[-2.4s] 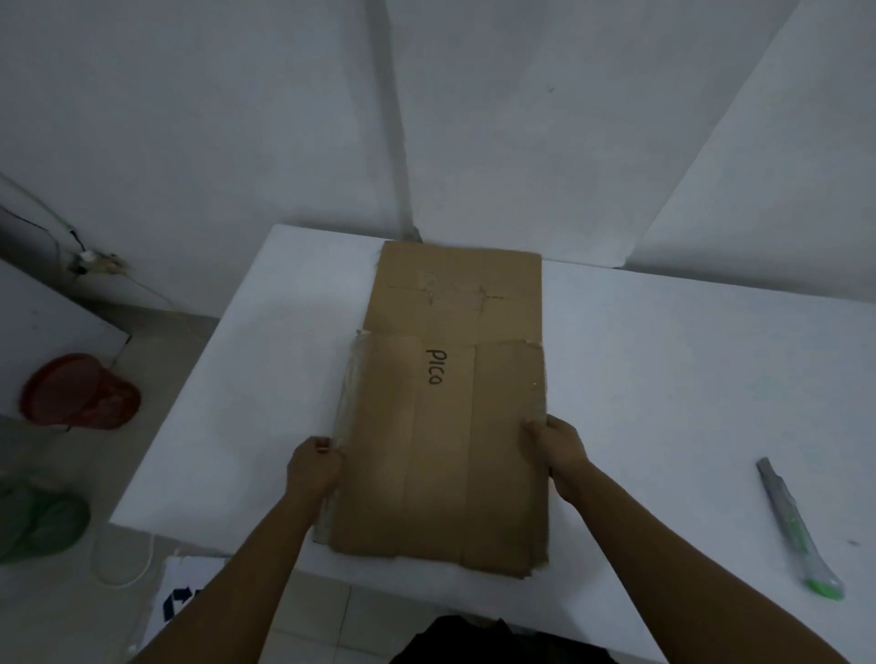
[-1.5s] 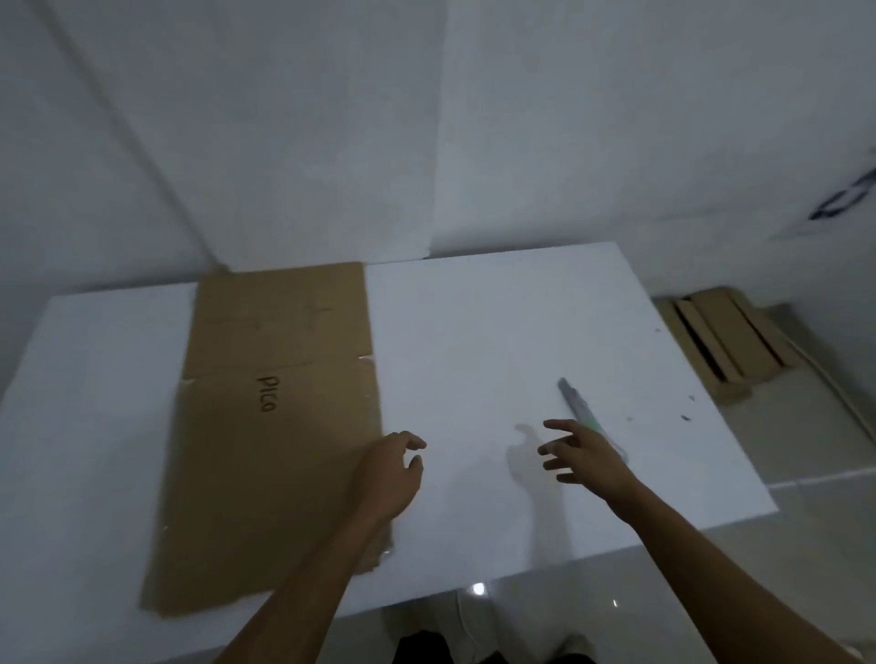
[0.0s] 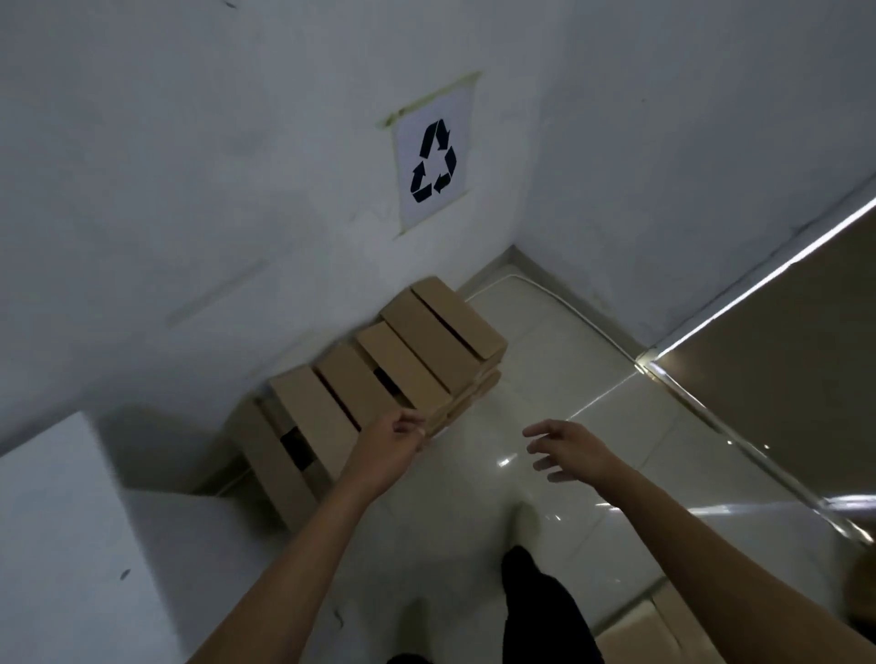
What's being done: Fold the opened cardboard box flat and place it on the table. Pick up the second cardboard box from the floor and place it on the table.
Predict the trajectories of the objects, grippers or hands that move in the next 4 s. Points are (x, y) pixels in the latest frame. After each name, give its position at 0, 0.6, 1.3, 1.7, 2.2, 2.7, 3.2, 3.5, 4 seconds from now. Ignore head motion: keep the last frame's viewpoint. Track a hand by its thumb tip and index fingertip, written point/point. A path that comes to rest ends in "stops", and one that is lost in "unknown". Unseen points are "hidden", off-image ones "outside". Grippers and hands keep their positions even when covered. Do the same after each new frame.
taped brown cardboard box: (442, 333) (442, 333) (463, 315) (434, 351) (175, 614) outside outside outside outside
left hand: (426, 431)/(432, 426) (463, 376)/(456, 376) (451, 337)/(445, 347) (405, 376)/(413, 380) outside outside unknown
right hand: (534, 445)/(524, 437) (504, 338)/(510, 336) (513, 316)/(513, 324) (512, 349)/(507, 361) (313, 597)/(299, 559) outside outside outside outside

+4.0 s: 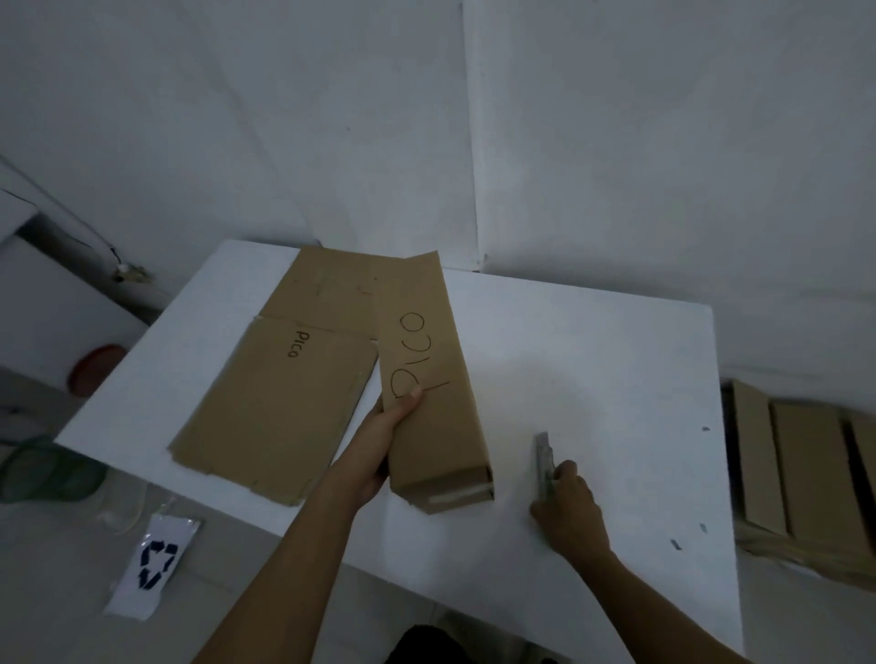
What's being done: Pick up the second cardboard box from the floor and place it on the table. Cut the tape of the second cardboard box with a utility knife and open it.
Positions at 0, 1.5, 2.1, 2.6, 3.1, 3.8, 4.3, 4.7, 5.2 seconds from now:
taped brown cardboard box: (427, 381) (469, 400) (498, 422) (495, 426) (495, 427) (507, 426) (496, 419) (503, 424) (492, 418)
gray and green utility knife: (546, 476) (493, 460) (481, 395) (435, 352) (431, 347) (472, 386) (540, 442) (596, 494) (653, 557)
left hand: (422, 390)/(424, 385) (379, 367)/(366, 343) (427, 395)/(402, 345) (429, 397)/(403, 345) (428, 393)/(404, 344) (429, 394)/(406, 344) (431, 393)/(403, 343) (430, 393)/(404, 344) (445, 386)/(436, 347)
right hand: (533, 507)/(553, 486) (461, 446)/(467, 442) (460, 373)/(469, 385) (431, 344)/(445, 349) (426, 339)/(439, 342) (467, 376)/(482, 384) (551, 438)/(556, 444) (598, 492)/(607, 491) (650, 558)/(661, 579)

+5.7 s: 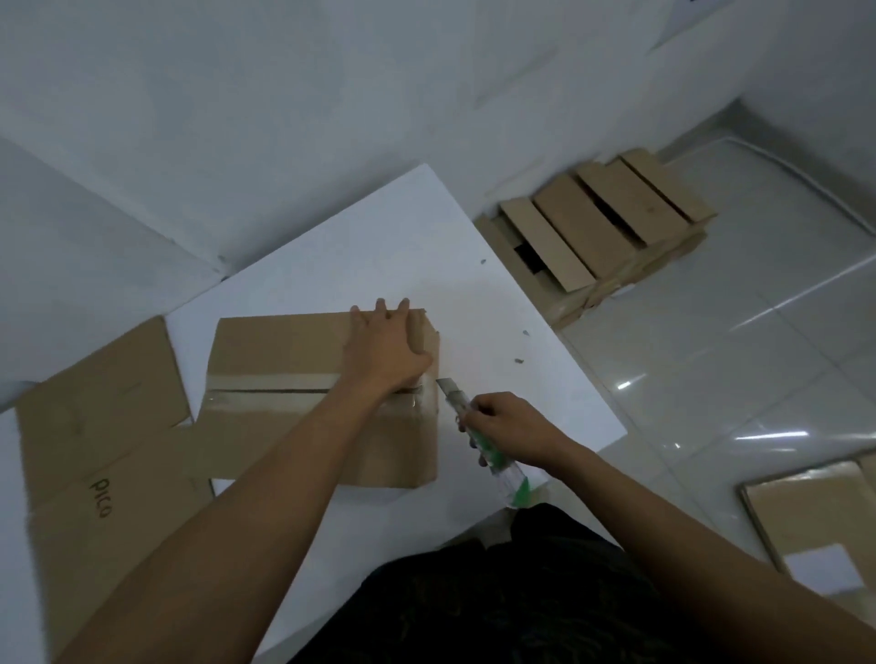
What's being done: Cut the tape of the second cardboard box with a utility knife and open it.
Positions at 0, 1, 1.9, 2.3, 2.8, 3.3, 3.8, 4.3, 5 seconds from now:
taped brown cardboard box: (318, 397) (316, 397) (305, 404) (310, 404) (310, 399) (310, 400) (318, 399) (302, 366) (255, 381)
gray and green utility knife: (483, 442) (464, 416) (487, 433) (486, 412) (465, 392) (514, 303) (472, 455) (456, 439) (396, 419)
left hand: (430, 353)/(404, 299) (429, 329)/(405, 327) (438, 441)/(370, 385) (421, 429)/(376, 391) (417, 436)/(373, 392) (423, 444)/(382, 397) (309, 395)/(266, 337) (288, 364)/(228, 310) (283, 441)/(251, 401)
right hand: (466, 410)/(465, 432) (442, 395)/(456, 416) (466, 432)/(473, 426) (451, 430)/(446, 405) (433, 412)/(427, 391) (488, 317)/(492, 301) (439, 440)/(446, 467) (443, 409)/(430, 425) (372, 396)/(367, 397)

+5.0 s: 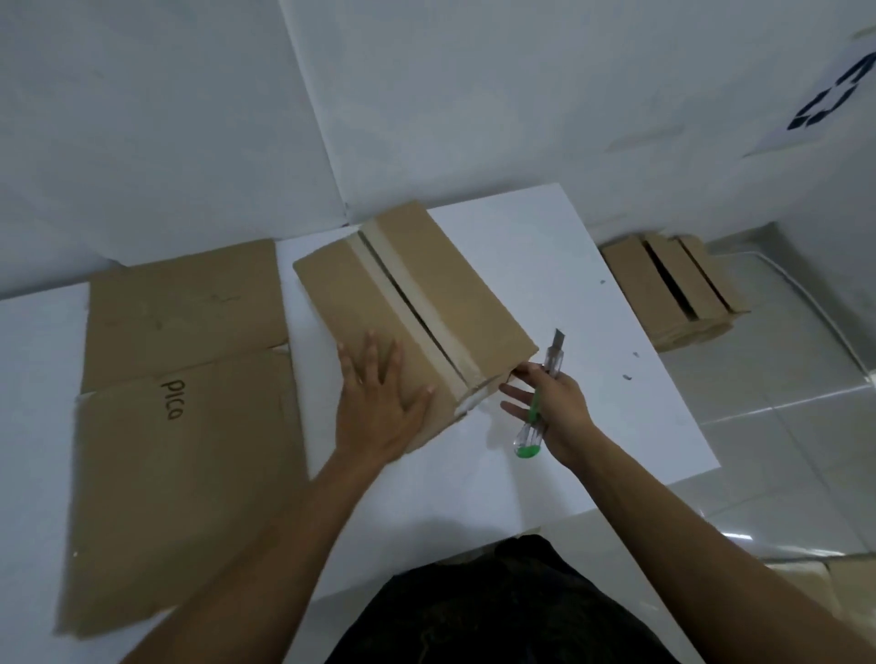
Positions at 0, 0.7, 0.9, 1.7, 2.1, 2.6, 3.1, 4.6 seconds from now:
taped brown cardboard box: (411, 322) (436, 333) (433, 330) (435, 324) (433, 328) (434, 329) (434, 331) (430, 337)
gray and green utility knife: (541, 394) (587, 369) (585, 394) (566, 385) (601, 407) (599, 365) (583, 343) (593, 417)
left hand: (429, 385)/(391, 341) (513, 328)/(462, 296) (548, 305)/(499, 258) (538, 301)/(503, 256) (538, 310)/(495, 263) (529, 372)/(502, 323) (529, 368)/(498, 320) (521, 403)/(514, 407)
right hand: (523, 367)/(512, 368) (571, 338)/(569, 352) (570, 355)/(563, 377) (554, 350)/(548, 371) (585, 370)/(579, 388) (573, 367)/(563, 351) (564, 351)/(550, 337) (558, 355)/(564, 302)

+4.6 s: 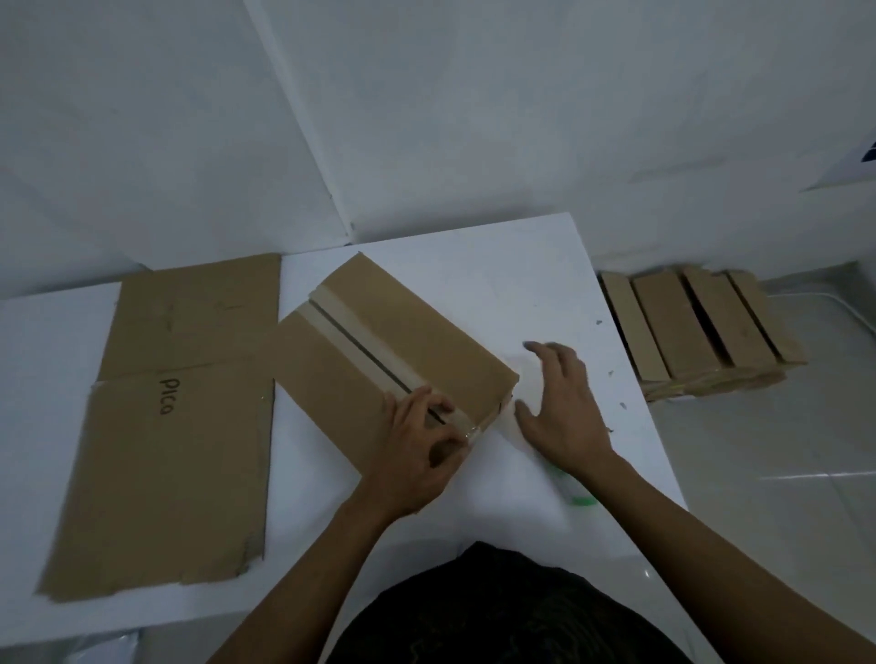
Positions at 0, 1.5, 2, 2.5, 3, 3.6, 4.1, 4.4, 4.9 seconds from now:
taped brown cardboard box: (383, 367) (324, 366) (317, 348) (347, 348) (359, 364) (340, 386) (338, 372) (342, 374) (340, 315)
left hand: (466, 446)/(462, 447) (218, 454)/(195, 406) (336, 397)/(342, 374) (402, 435)/(422, 429) (303, 383)/(276, 307) (213, 349)/(210, 330) (446, 437)/(433, 407) (454, 430)/(452, 425) (376, 337)/(360, 321)
right hand: (516, 399)/(528, 344) (468, 384)/(510, 388) (454, 378)/(444, 378) (406, 400)/(465, 372) (405, 440)/(477, 404) (422, 446)/(465, 406) (484, 433)/(497, 415) (493, 450)/(499, 442) (402, 392)/(413, 329)

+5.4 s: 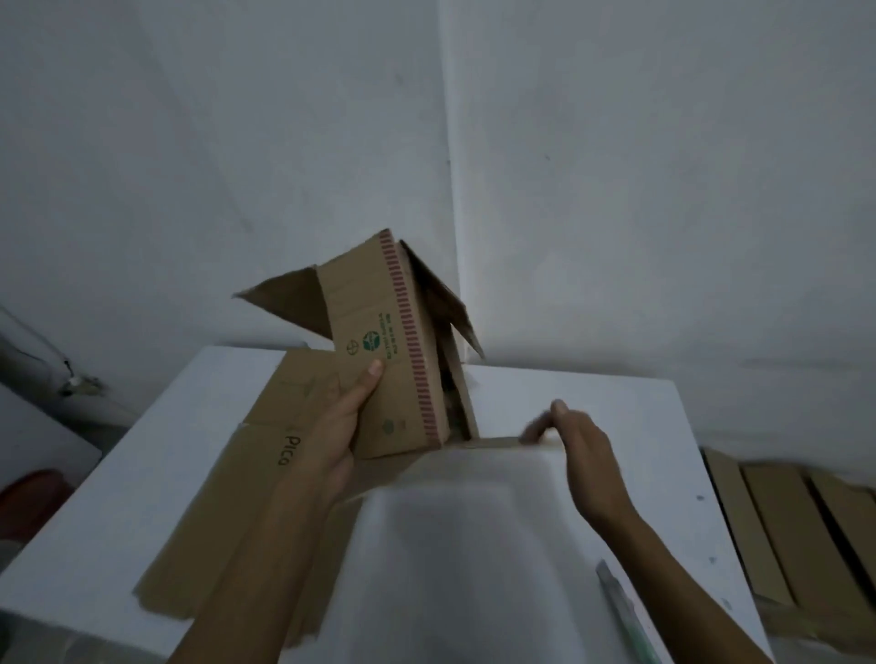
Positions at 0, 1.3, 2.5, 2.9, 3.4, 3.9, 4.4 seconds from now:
taped brown cardboard box: (390, 356) (437, 388) (451, 511) (441, 517) (319, 445) (279, 487) (278, 481)
left hand: (383, 364)/(394, 355) (422, 409)/(421, 390) (379, 518)/(370, 507) (376, 509)/(379, 509) (234, 466)/(237, 460) (191, 528)/(181, 518) (186, 514)/(181, 500)
right hand: (560, 401)/(524, 437) (477, 415)/(491, 369) (515, 558)/(551, 554) (504, 531)/(509, 519) (394, 508)/(391, 480) (334, 533)/(345, 516) (341, 525)/(339, 509)

